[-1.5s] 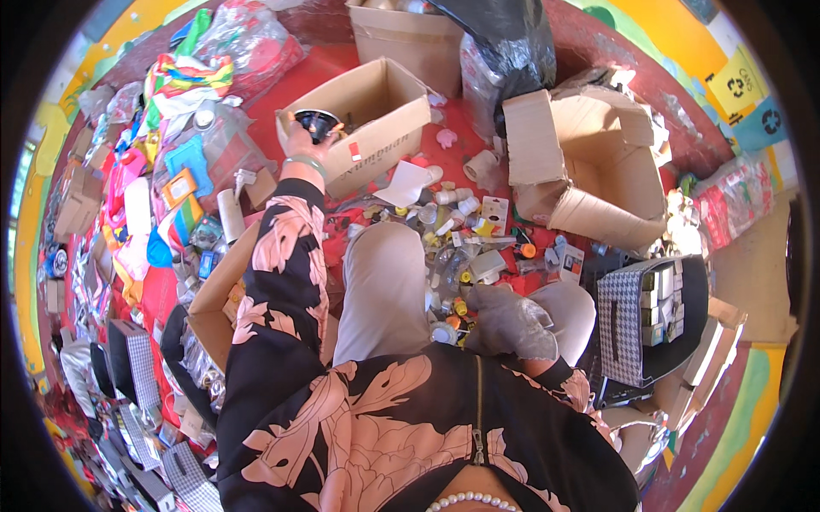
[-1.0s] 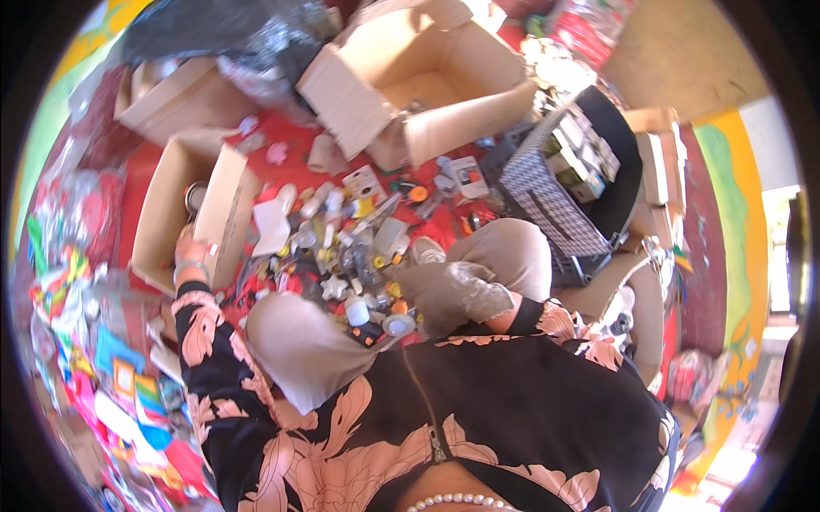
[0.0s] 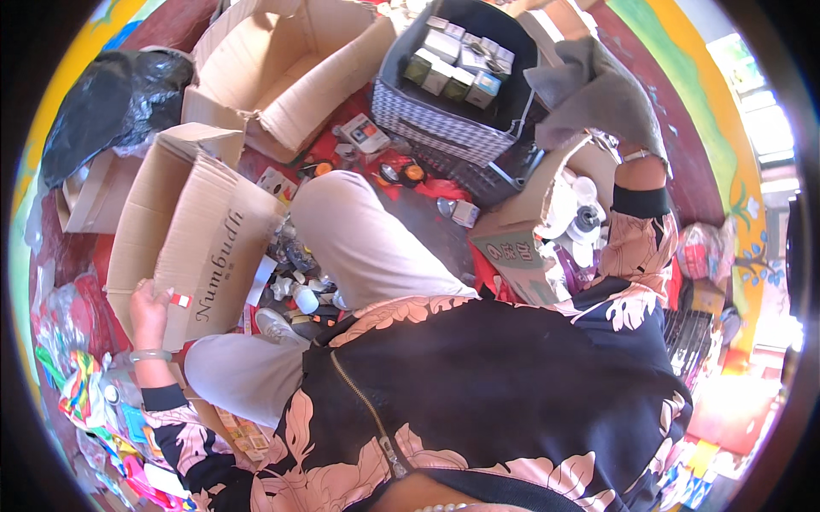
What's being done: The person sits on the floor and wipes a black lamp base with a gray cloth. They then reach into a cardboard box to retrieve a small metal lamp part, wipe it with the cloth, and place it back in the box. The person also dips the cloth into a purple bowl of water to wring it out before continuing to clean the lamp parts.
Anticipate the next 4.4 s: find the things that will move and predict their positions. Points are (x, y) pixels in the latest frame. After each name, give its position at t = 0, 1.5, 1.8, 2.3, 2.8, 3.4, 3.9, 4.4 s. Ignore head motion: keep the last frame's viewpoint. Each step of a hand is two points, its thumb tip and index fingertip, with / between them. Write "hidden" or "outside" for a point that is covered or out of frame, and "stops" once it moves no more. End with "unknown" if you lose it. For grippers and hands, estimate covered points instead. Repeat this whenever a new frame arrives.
Numbudh cardboard box: (192, 243) (298, 247) (287, 245) (284, 247) (289, 243) stops
metal-rimmed round downlight: hidden (256, 259) (264, 243) (278, 264) (324, 206) (345, 218) stops
left hand: (166, 294)/(160, 287) (352, 309)/(344, 302) (339, 296)/(330, 290) (274, 262)/(280, 251) (329, 279)/(315, 268) (339, 295)/(332, 272) stops
right hand: (585, 110)/(588, 89) (280, 258)/(267, 234) (280, 233)/(277, 221) (299, 227)/(283, 230) (330, 187)/(325, 188) (341, 206)/(340, 206) (326, 189)/(322, 187) (320, 185)/(323, 183)

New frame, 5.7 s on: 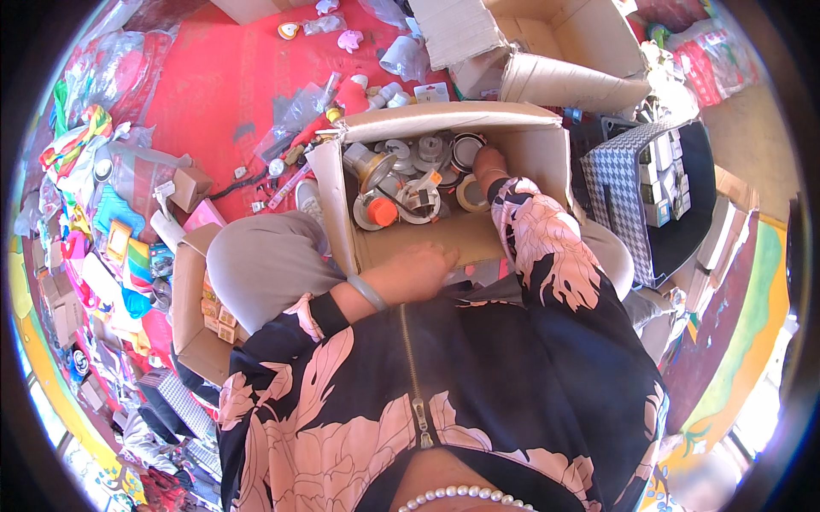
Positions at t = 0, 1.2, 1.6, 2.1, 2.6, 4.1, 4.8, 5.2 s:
silver downlight with white face: hidden (425, 179) (481, 194) (478, 185) (470, 153) stops
right hand: (478, 155)/(479, 157) (454, 184)/(443, 167) (496, 167)/(486, 167) (501, 153)/(498, 156) (491, 145)/(505, 130) (439, 174)/(430, 146) (431, 164)/(442, 133) (434, 161)/(441, 133)

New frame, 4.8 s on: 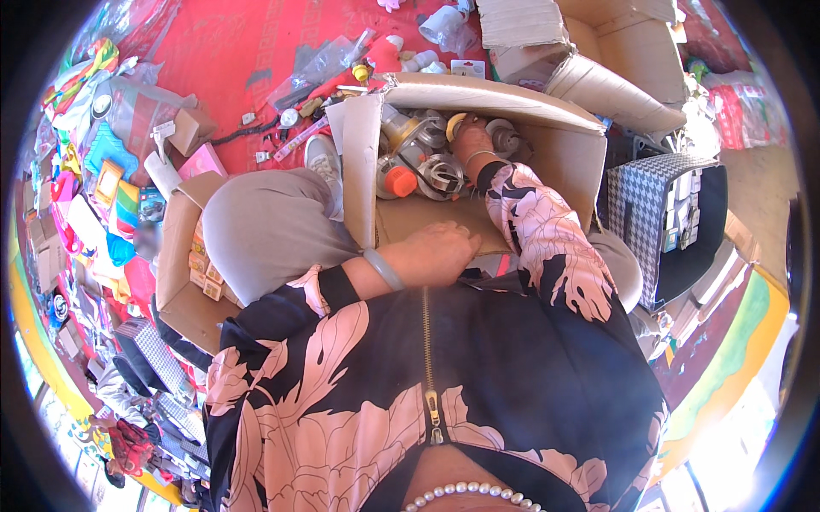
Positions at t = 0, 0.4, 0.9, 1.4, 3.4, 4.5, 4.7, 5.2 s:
gold-rimmed finned downlight: (401, 131) (401, 131) (393, 128) (512, 188) (502, 269) stops
white downlight with orange cap: (397, 179) (397, 179) (397, 179) (397, 179) (397, 179) (400, 133) (392, 128) (394, 128)
left hand: (464, 258)/(469, 245) (461, 259)/(469, 246) (463, 260)/(470, 245) (487, 229)/(470, 179) (471, 280)/(524, 275) stops
right hand: (455, 142)/(472, 113) (458, 139)/(470, 113) (414, 140)/(409, 130) (534, 185)/(544, 184) (404, 164)/(396, 150) (406, 126)/(420, 122) (378, 131)/(385, 118) (406, 142)/(391, 118)

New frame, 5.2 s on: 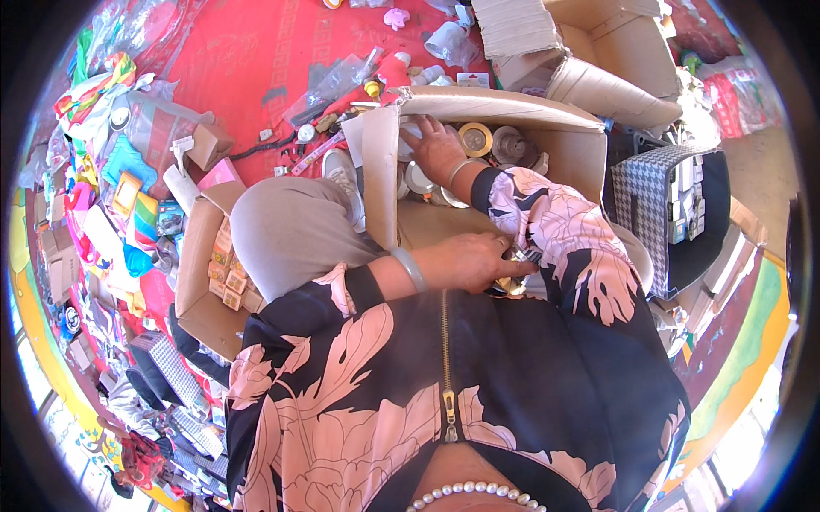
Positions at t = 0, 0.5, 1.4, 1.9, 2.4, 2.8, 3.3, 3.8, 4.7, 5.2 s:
black lamp base: hidden hidden hidden hidden (456, 140) (440, 139) stops
white downlight with spring clips: (455, 195) (462, 191) (476, 185) (451, 178) stops
right hand: (420, 151)/(405, 130) (433, 186)/(418, 174) (483, 164)/(474, 157) (443, 161)/(442, 125) (461, 145)/(454, 134) (455, 138)/(468, 132) (453, 155)/(459, 150) (439, 136)/(448, 130) (415, 139)/(420, 132) (408, 159)/(406, 151)

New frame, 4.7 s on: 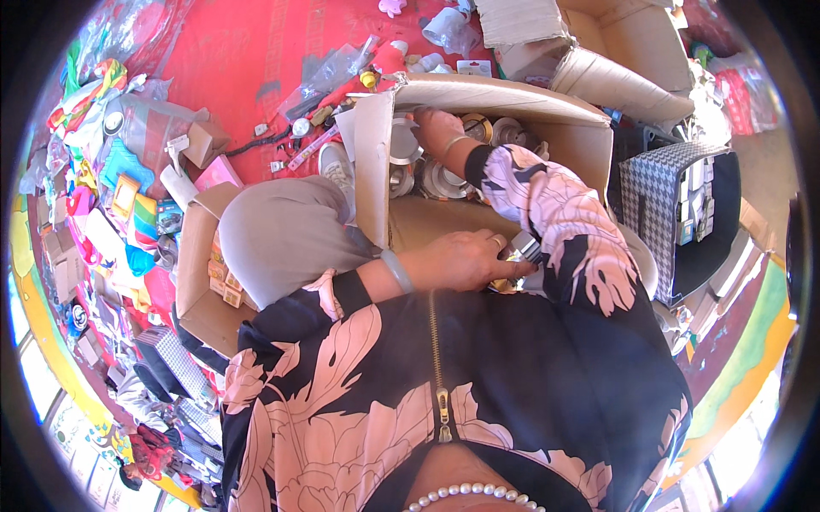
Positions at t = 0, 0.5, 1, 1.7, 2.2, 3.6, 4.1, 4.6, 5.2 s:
white downlight with orange cap: (402, 141) (402, 126) (404, 130) (404, 130) (404, 130) (414, 128) stops
white downlight with spring clips: (445, 179) (445, 179) (445, 179) (445, 179) (445, 179) (445, 179) (445, 179) (445, 179) (428, 174)
right hand: (413, 132)/(418, 124) (406, 153)/(404, 144) (399, 173)/(413, 171) (403, 172)/(413, 166) (466, 153)/(468, 150) (424, 134)/(420, 121) (426, 131)/(426, 121) (461, 169)/(460, 161) (437, 196)/(434, 155)

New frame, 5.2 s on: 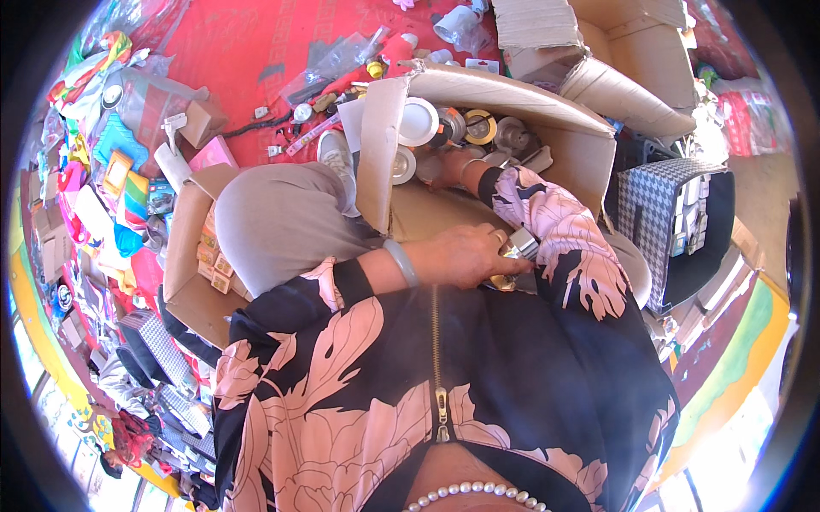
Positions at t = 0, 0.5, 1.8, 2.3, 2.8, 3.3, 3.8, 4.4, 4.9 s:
silver downlight with orange cap: hidden hidden (506, 180) (470, 144) (401, 165) stops
right hand: (436, 192)/(434, 151) (438, 187)/(429, 144) (491, 174)/(486, 168) (488, 139)/(482, 135) (414, 167)/(409, 162) (437, 147)/(443, 145) (415, 151)/(417, 147) (425, 133)/(422, 131) (470, 177)/(479, 166)

